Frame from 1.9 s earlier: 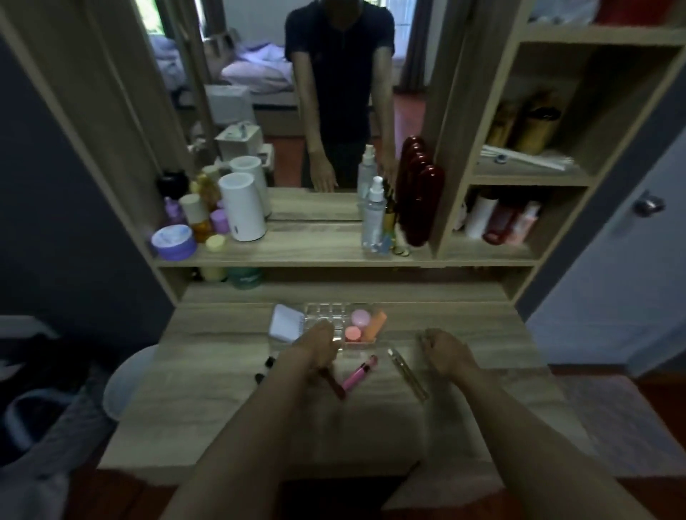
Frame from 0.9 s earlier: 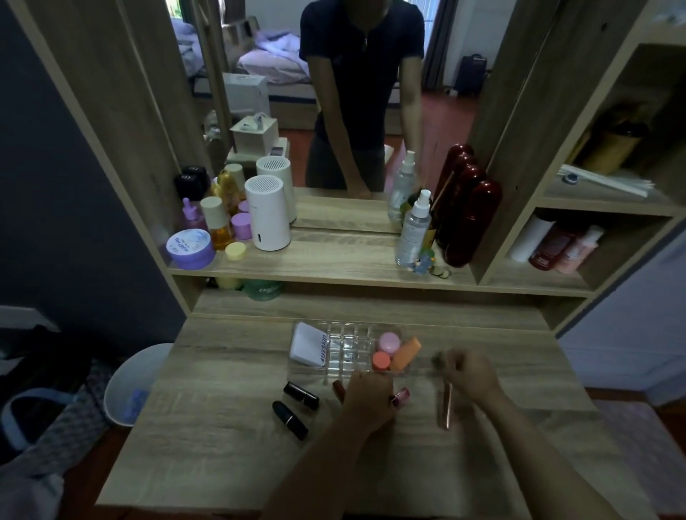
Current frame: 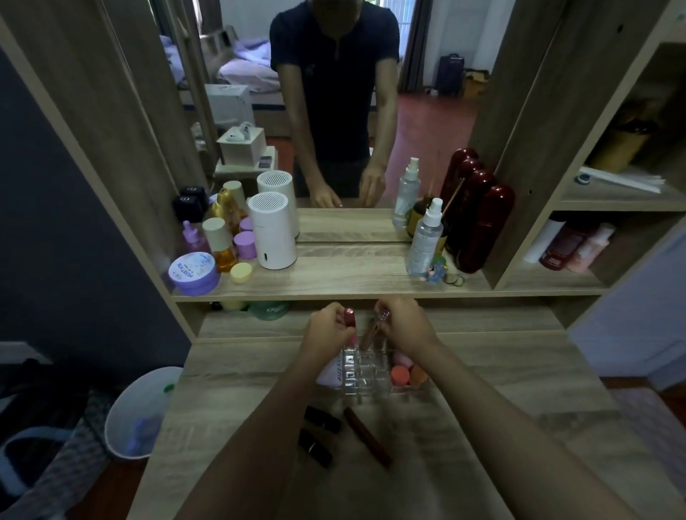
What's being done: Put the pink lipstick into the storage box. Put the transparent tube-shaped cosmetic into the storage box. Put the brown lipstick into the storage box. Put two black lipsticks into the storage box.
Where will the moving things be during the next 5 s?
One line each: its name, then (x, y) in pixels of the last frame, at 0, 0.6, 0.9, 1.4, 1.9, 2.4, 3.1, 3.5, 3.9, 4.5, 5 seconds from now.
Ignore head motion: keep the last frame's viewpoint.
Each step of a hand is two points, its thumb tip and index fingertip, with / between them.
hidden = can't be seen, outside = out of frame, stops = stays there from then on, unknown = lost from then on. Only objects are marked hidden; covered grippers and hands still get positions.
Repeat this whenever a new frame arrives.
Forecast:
pink lipstick: (349, 326) (347, 336) (347, 341) stops
brown lipstick: (368, 436) (368, 436) (368, 436) (368, 436) (351, 423) (377, 386) (384, 333) stops
square black lipstick: (323, 419) (323, 419) (323, 419) (323, 419) (323, 419) (323, 419) (323, 419) (322, 419) (321, 419) (304, 404) (327, 363)
rounded black lipstick: (315, 448) (315, 448) (315, 448) (315, 448) (315, 448) (315, 448) (315, 448) (315, 448) (315, 448) (313, 451) (363, 397)
left hand: (352, 331)/(352, 324) (349, 346)/(348, 336) (349, 346)/(350, 338) (346, 345)/(341, 327) (331, 355)/(328, 341) (332, 353)/(331, 342) (306, 401)/(322, 406) (308, 415)/(321, 402) (302, 421)/(314, 404) (299, 411)/(309, 396) (320, 366)/(319, 347)
right hand: (385, 317)/(378, 312) (367, 324)/(363, 320) (370, 327)/(364, 325) (352, 392)/(350, 384) (351, 413)/(347, 406) (381, 369)/(371, 354) (394, 328)/(387, 319) (389, 335)/(382, 327) (377, 332)/(374, 324) (327, 448)/(330, 438) (377, 421)/(381, 419)

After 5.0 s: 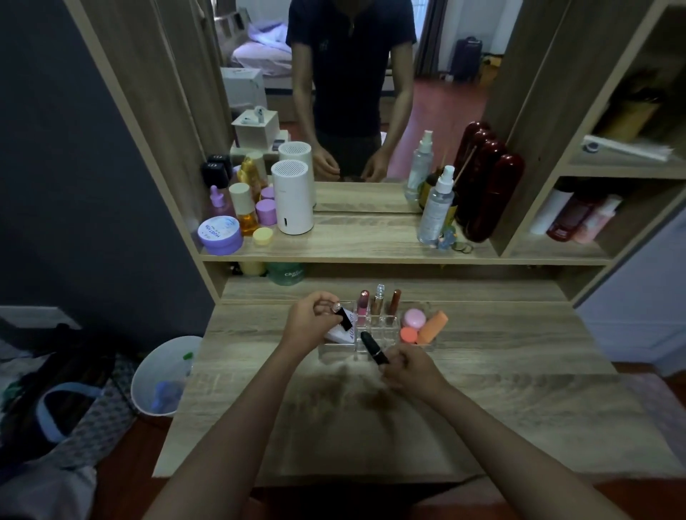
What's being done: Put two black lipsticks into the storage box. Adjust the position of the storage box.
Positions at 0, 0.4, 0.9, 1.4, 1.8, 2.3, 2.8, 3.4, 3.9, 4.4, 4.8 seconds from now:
square black lipstick: (342, 317) (362, 314) (361, 313) (362, 316) stops
rounded black lipstick: (374, 348) (398, 313) (392, 310) (383, 316) stops
left hand: (335, 321)/(334, 305) (355, 316)/(355, 301) (355, 315)/(357, 299) (354, 321)/(359, 304) (355, 322)/(360, 310) (357, 325)/(363, 314) (373, 295)/(374, 279) (380, 291)/(385, 281) (349, 284)/(352, 272) (313, 342)/(321, 340) (316, 340)/(322, 344)
right hand: (386, 372)/(391, 368) (391, 324)/(386, 311) (383, 309)/(386, 311) (378, 319)/(380, 308) (382, 319)/(378, 312) (377, 322)/(375, 314) (396, 292)/(398, 277) (396, 290)/(393, 286) (425, 279)/(422, 274) (447, 342)/(436, 349) (444, 338)/(436, 341)

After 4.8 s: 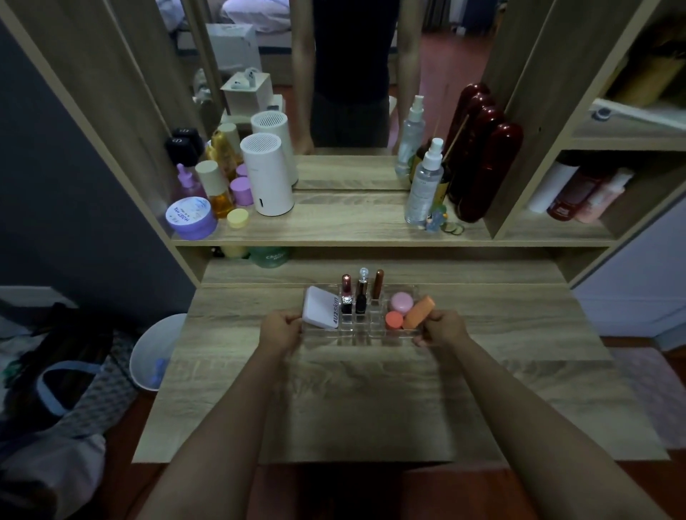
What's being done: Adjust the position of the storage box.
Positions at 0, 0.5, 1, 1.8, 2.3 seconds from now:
pink lipstick: (346, 287) (394, 289) (466, 291) (505, 292) (507, 292)
transparent cosmetic tube: (362, 284) (409, 287) (479, 291) (515, 290) (518, 288)
brown lipstick: (377, 286) (423, 291) (492, 293) (527, 292) (529, 291)
square black lipstick: (346, 306) (394, 306) (468, 310) (508, 311) (511, 312)
rounded black lipstick: (361, 302) (407, 306) (479, 309) (517, 309) (519, 310)
clear plastic storage box: (361, 314) (405, 318) (472, 321) (507, 321) (509, 321)
left hand: (299, 325)/(305, 328) (343, 324)/(345, 320) (409, 327)/(410, 323) (444, 329)/(447, 327) (441, 321)/(442, 319)
right hand: (430, 324)/(422, 327) (474, 331)/(464, 336) (540, 336)/(532, 343) (577, 322)/(569, 333) (594, 342)/(578, 329)

